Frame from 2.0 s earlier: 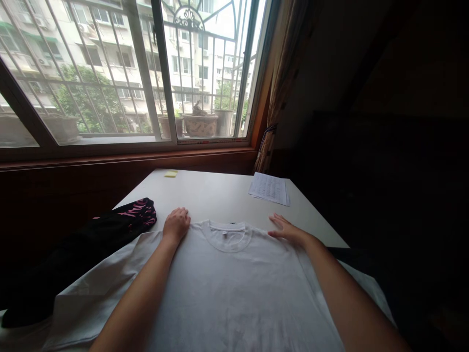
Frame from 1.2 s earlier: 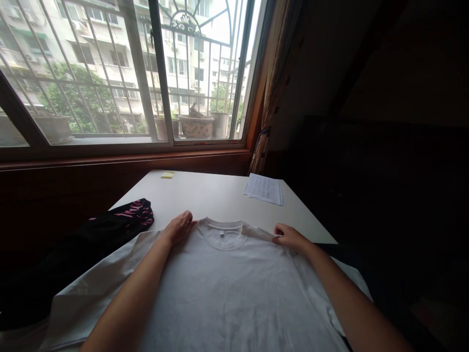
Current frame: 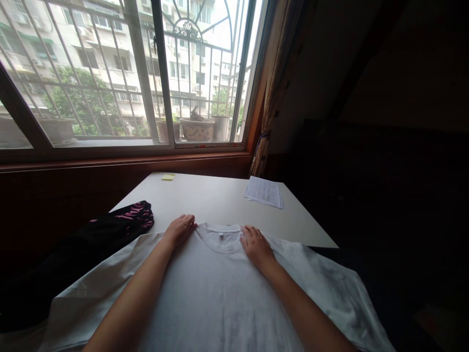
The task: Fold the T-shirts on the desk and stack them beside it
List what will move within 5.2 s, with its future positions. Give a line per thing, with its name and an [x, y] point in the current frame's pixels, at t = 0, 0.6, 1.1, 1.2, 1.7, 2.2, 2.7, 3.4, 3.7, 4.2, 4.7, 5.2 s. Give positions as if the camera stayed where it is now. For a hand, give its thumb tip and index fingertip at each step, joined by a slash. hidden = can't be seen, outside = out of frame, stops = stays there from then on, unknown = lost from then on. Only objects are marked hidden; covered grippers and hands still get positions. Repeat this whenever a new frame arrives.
white T-shirt with round collar: [223, 292] [216, 300] [222, 304] [221, 303] [222, 302] [224, 299] [224, 303] [228, 312] [223, 306] [219, 307] [215, 306] [214, 299]
left hand: [195, 224]/[194, 225] [189, 249]/[186, 233] [185, 248]/[183, 232] [185, 248]/[183, 232] [184, 248]/[182, 232] [184, 248]/[181, 232] [184, 248]/[181, 232] [184, 248]/[182, 233] [184, 248]/[182, 233] [207, 246]/[209, 235] [277, 252]/[275, 242] [286, 244]/[284, 240]
right hand: [243, 237]/[242, 227] [238, 242]/[242, 227] [256, 251]/[257, 236] [256, 254]/[257, 238] [264, 254]/[265, 238] [349, 279]/[362, 281] [366, 271]/[370, 269] [307, 291]/[290, 273] [323, 315]/[305, 300] [334, 342]/[323, 333] [341, 347]/[327, 339] [344, 351]/[331, 344]

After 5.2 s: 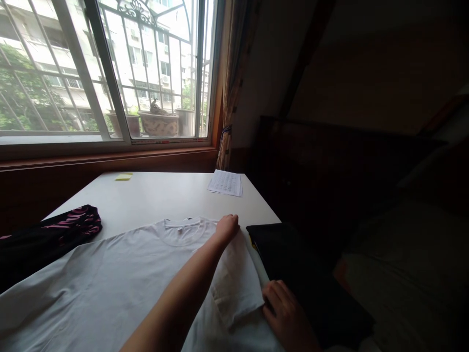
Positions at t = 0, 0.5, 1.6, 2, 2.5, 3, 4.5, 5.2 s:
white T-shirt with round collar: [169, 290] [170, 289] [162, 294] [163, 294] [163, 295] [159, 300] [164, 296] [163, 296]
left hand: [239, 226]/[238, 224] [234, 224]/[237, 219] [228, 225]/[228, 222] [244, 236]/[247, 226] [228, 230]/[226, 228] [222, 233]/[222, 227] [235, 239]/[241, 230] [227, 235]/[232, 227]
right hand: [272, 301]/[262, 298] [274, 309]/[266, 306] [269, 319]/[262, 318] [272, 319]/[261, 321] [265, 331]/[262, 335] [264, 329]/[258, 336] [280, 306]/[273, 297] [276, 305]/[274, 308]

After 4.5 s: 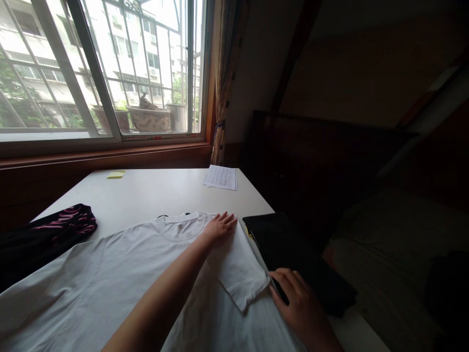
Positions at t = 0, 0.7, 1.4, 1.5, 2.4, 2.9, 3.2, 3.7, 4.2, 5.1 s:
left hand: [233, 229]/[238, 221] [225, 226]/[230, 219] [218, 225]/[225, 218] [218, 225]/[224, 218] [246, 261]/[250, 243] [242, 243]/[244, 226] [239, 236]/[240, 221] [235, 227]/[236, 215] [199, 258]/[208, 243] [142, 240]/[141, 225]
right hand: [276, 286]/[270, 278] [272, 286]/[271, 289] [267, 280]/[265, 278] [270, 278]/[267, 279] [271, 279]/[264, 283] [253, 277]/[245, 264] [244, 293]/[242, 262] [246, 312]/[244, 276] [244, 297]/[241, 265] [219, 225]/[226, 214]

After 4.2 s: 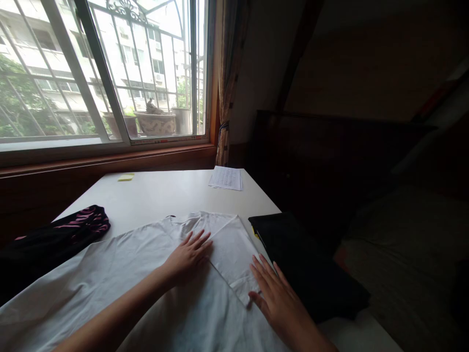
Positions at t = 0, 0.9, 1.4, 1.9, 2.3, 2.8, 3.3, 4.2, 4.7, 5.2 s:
white T-shirt with round collar: [176, 285] [176, 285] [176, 285] [173, 292] [171, 299] [167, 302] [174, 299] [174, 296] [176, 292] [175, 290]
left hand: [206, 257]/[214, 243] [151, 239]/[150, 225] [61, 300]/[62, 270] unknown
right hand: [250, 296]/[247, 264] [225, 225]/[232, 214] [226, 225]/[232, 214] [229, 225]/[230, 215] [229, 226]/[229, 215] [229, 226]/[228, 217] [206, 228]/[202, 224] [119, 257]/[124, 245] [149, 246]/[148, 235] [115, 237]/[121, 238]

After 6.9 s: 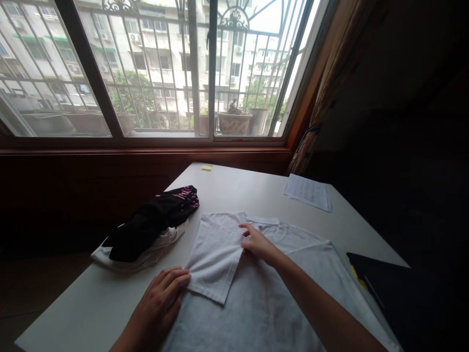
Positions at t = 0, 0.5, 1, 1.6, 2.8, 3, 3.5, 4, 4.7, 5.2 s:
white T-shirt with round collar: [251, 291] [252, 293] [251, 287] [251, 286] [261, 292] [261, 292] [261, 291] [261, 288] [257, 272] [255, 264]
left hand: [179, 292]/[193, 279] [178, 295]/[188, 295] [181, 295]/[188, 299] [180, 291]/[190, 279] [181, 295]/[195, 280] [195, 278]/[203, 256] [225, 232]/[221, 220] [226, 226]/[223, 214] [228, 215]/[224, 204] [229, 210]/[225, 200]
right hand: [245, 245]/[239, 227] [195, 278]/[190, 255] [194, 242]/[197, 224] [197, 241]/[200, 223] [262, 227]/[258, 213] [291, 233]/[288, 223] [293, 238]/[293, 230] [294, 237]/[294, 228] [289, 225]/[290, 217] [285, 221]/[284, 211]

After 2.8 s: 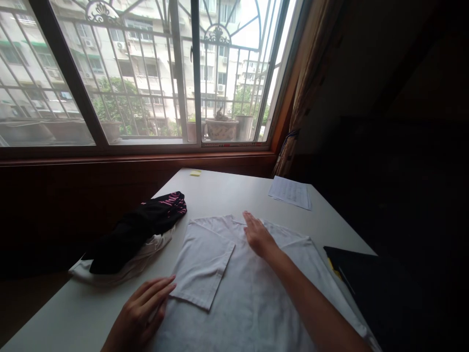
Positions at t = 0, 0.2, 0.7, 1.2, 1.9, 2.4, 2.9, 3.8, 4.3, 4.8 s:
white T-shirt with round collar: [243, 291] [243, 291] [246, 291] [247, 288] [243, 272] [242, 265] [241, 266] [250, 279] [249, 287] [247, 287]
left hand: [165, 303]/[179, 285] [180, 284]/[188, 261] [211, 236]/[208, 224] [212, 230]/[209, 218] [214, 219]/[211, 208] [215, 214]/[212, 205] unknown
right hand: [246, 228]/[243, 215] [273, 232]/[270, 223] [276, 237]/[276, 229] [276, 236]/[277, 227] [272, 224]/[273, 217] [268, 221]/[268, 212] [265, 221]/[266, 211] [295, 288]/[294, 264] [317, 287]/[306, 269] [332, 289]/[332, 289]

